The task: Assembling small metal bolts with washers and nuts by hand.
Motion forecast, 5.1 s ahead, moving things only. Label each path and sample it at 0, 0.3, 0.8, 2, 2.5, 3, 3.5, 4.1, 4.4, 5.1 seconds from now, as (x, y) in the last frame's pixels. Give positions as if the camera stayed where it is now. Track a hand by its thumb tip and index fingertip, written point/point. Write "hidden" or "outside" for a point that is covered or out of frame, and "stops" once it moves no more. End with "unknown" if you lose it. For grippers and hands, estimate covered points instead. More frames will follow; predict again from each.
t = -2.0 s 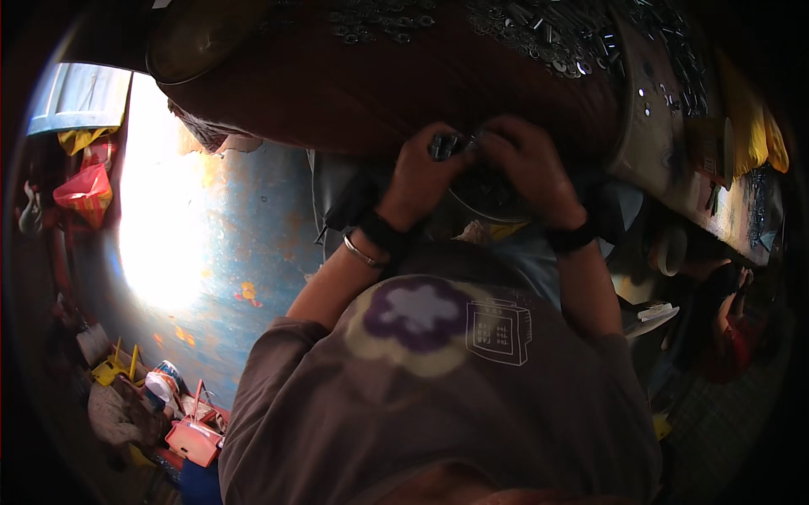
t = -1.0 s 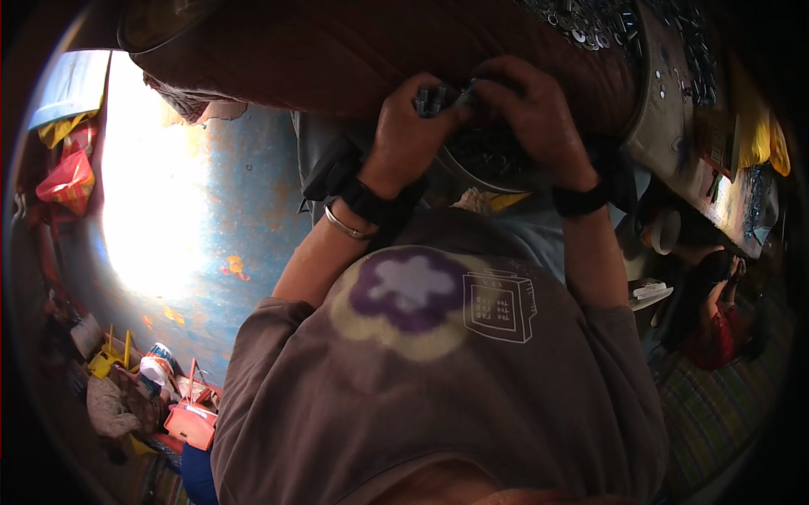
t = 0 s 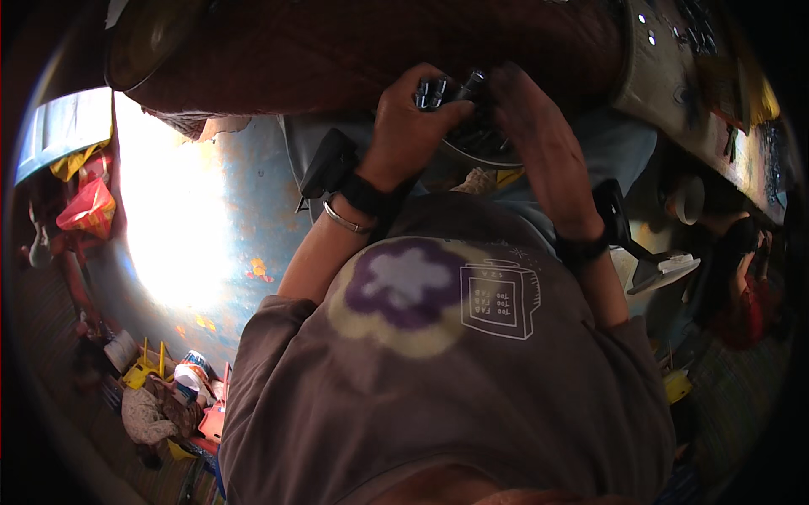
bunch of metal bolts: (432, 93) (437, 95) (433, 91) (456, 106) (447, 98) (441, 97) (425, 82) (410, 82) (403, 72) (390, 66)
left hand: (468, 111)/(451, 94) (472, 110)/(455, 96) (471, 104)/(459, 90) (482, 120)/(478, 107) (472, 106)/(469, 102) (463, 103)/(461, 104) (445, 86)/(446, 84) (433, 86)/(432, 83) (426, 75)/(423, 71) (412, 65)/(415, 64)
right hand: (543, 109)/(515, 73) (507, 119)/(494, 71) (571, 51)/(575, 37) (548, 10)/outside (500, 70)/(501, 57) (472, 97)/(474, 91) outside outside (431, 30)/(435, 18) outside

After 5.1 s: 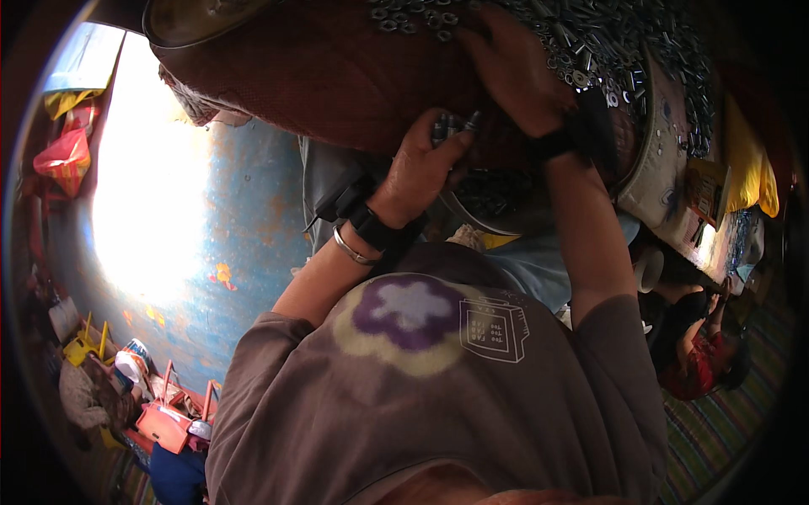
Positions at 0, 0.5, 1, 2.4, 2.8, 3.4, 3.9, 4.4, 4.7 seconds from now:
bunch of metal bolts: (446, 129) (449, 131) (463, 146) (473, 151) (475, 149) (461, 120) (478, 103) (541, 50) (534, 50)
small hex nut: hidden (488, 109) (487, 148) hidden hidden hidden hidden hidden hidden
left hand: (470, 136)/(468, 134) (473, 142)/(469, 136) (485, 159)/(477, 154) (492, 165)/(489, 161) (494, 162)/(491, 158) (493, 131)/(489, 116) (508, 114)/(505, 105) (560, 66)/(552, 62) (556, 65)/(549, 59)
right hand: (467, 32)/(476, 15) (495, 117)/(491, 95) (495, 138)/(506, 141) (595, 86)/(596, 82) (581, 64)/(588, 69) (514, 136)/(517, 119) (529, 132)/(530, 115) (599, 51)/(604, 47) (581, 42)/(583, 31)

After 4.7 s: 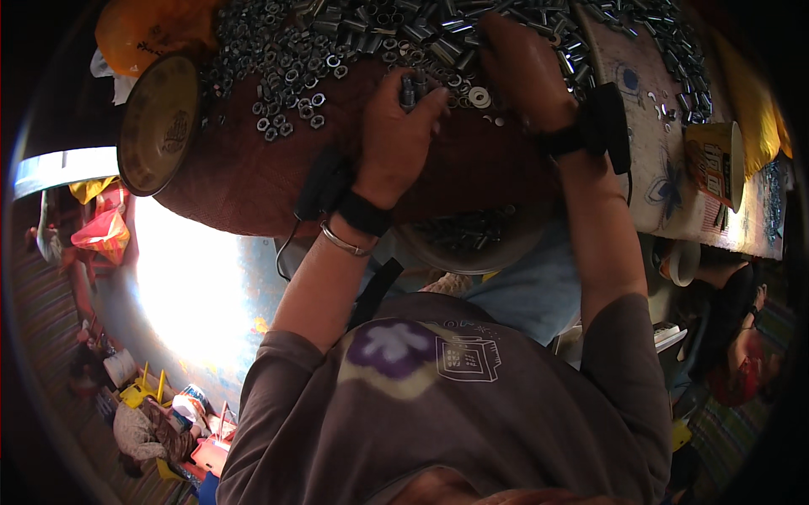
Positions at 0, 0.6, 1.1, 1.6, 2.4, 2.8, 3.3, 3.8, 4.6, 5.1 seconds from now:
bunch of metal bolts: (415, 88) (408, 86) (446, 71) (475, 53) (463, 54) (444, 55) (431, 57) (400, 83) (400, 119) (397, 141)
metal sleeve tube: hidden hidden hidden hidden (519, 27) (512, 33) (485, 51) (438, 70) (437, 112) (428, 138)
flat metal washer: hidden hidden hidden hidden hidden hidden hidden hidden (484, 61) (442, 112)
left hand: (445, 93)/(438, 89) (442, 89)/(433, 87) (472, 76)/(461, 74) (482, 69)/(466, 50) (483, 65)/(470, 56) (481, 66)/(467, 58) (468, 61)/(463, 53) (429, 89)/(428, 77) (440, 127)/(431, 118) (431, 152)/(422, 146)
right hand: (488, 43)/(486, 29) (495, 55)/(498, 40) (493, 53)/(503, 43) (496, 50)/(502, 41) (528, 33)/(526, 17) (515, 41)/(509, 29) (488, 62)/(480, 62) (522, 48)/(521, 43) (491, 64)/(489, 52) (453, 121)/(446, 102)

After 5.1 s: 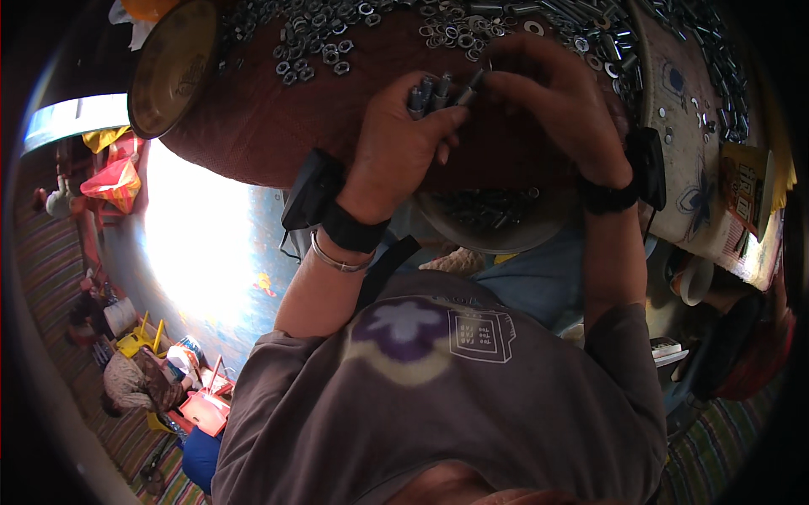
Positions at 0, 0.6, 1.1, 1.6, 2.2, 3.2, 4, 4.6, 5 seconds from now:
bunch of metal bolts: (430, 96) (416, 109) (400, 105) (403, 103) (414, 115) (364, 139) (410, 177) (444, 165) (430, 162)
metal sleeve tube: (464, 97) (447, 113) (431, 106) (430, 107) hidden (380, 138) (432, 186) (465, 169) hidden
flat metal washer: (482, 72) (452, 107) (434, 100) (434, 100) hidden (385, 132) (439, 180) hidden hidden
small spring washer: hidden hidden hidden (478, 65) (430, 108) hidden hidden hidden hidden
small hex nut: hidden hidden hidden hidden hidden (393, 116) (451, 167) (472, 155) hidden
left hand: (465, 113)/(455, 105) (452, 127)/(441, 117) (432, 120)/(425, 116) (435, 118)/(428, 113) (426, 127)/(416, 117) (381, 155)/(374, 145) (430, 197)/(422, 192) (460, 185)/(456, 179) (451, 172)/(455, 172)
right hand: (493, 83)/(487, 63) (490, 83)/(490, 71) (484, 75)/(490, 55) (485, 73)/(492, 60) (434, 107)/(443, 97) (393, 121)/(392, 105) (471, 158)/(462, 131) (525, 166)/(542, 135) (547, 91)/(565, 82)

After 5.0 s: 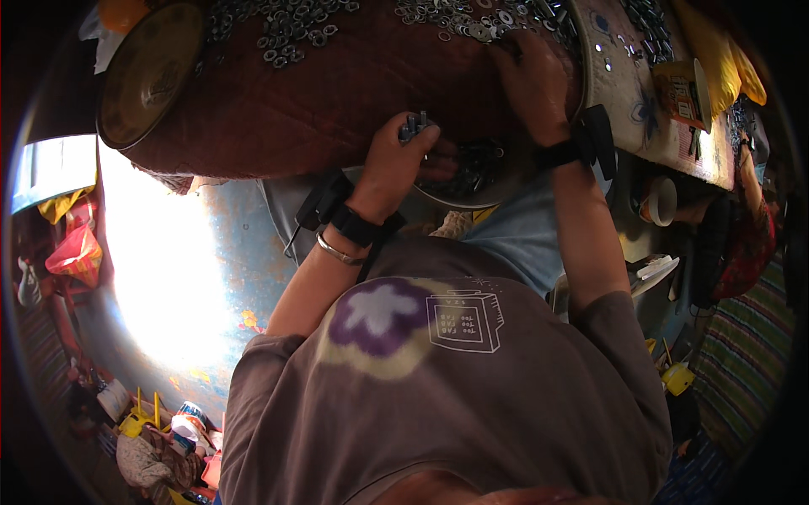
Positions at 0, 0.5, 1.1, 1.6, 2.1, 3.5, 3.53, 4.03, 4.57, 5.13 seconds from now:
bunch of metal bolts: (413, 126) (415, 122) (417, 121) (399, 110) (388, 108) (345, 94) (345, 93) (344, 86) (372, 108) (393, 129)
flat metal washer: hidden hidden (442, 103) (421, 100) (412, 94) (365, 79) (365, 80) (364, 73) (392, 100) hidden
small hex nut: hidden hidden hidden hidden hidden hidden hidden hidden (401, 86) (416, 123)
left hand: (436, 130)/(437, 131) (436, 127)/(434, 120) (442, 129)/(437, 127) (427, 118)/(421, 116) (416, 113)/(412, 106) (371, 94)/(366, 92) (371, 95)/(366, 94) (370, 88)/(364, 85) (390, 116)/(383, 111) (405, 140)/(404, 125)
right hand: (501, 48)/(512, 40) (502, 40)/(512, 34) (456, 106)/(444, 89) (467, 61)/(461, 42) (437, 65)/(441, 56) (393, 36)/(388, 16) (394, 37)/(390, 16) (403, 28)/(398, 12) (408, 93)/(403, 76) (422, 112)/(430, 111)

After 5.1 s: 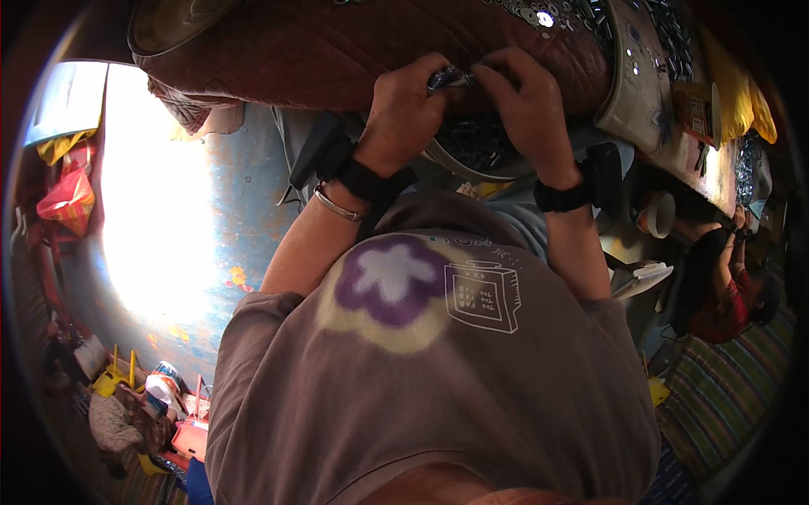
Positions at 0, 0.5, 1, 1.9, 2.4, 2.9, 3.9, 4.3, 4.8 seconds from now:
bunch of metal bolts: (444, 80) (464, 86) (463, 90) (466, 90) (466, 87) (453, 79) stops
small hex nut: (469, 77) (489, 83) (491, 87) (496, 89) (498, 84) (483, 71) hidden hidden hidden
left hand: (453, 91)/(455, 78) (454, 93)/(464, 80) (455, 97)/(466, 85) (458, 97)/(468, 82) (478, 102)/(475, 87) (470, 92)/(463, 78) (474, 96)/(476, 74) stops
right hand: (478, 67)/(482, 70) (494, 68)/(492, 92) (497, 84)/(494, 94) (499, 79)/(493, 88) (524, 67)/(497, 53) (526, 84)/(511, 68) (540, 28)/(549, 20) (553, 26)/(553, 25) (558, 26)/(560, 24)

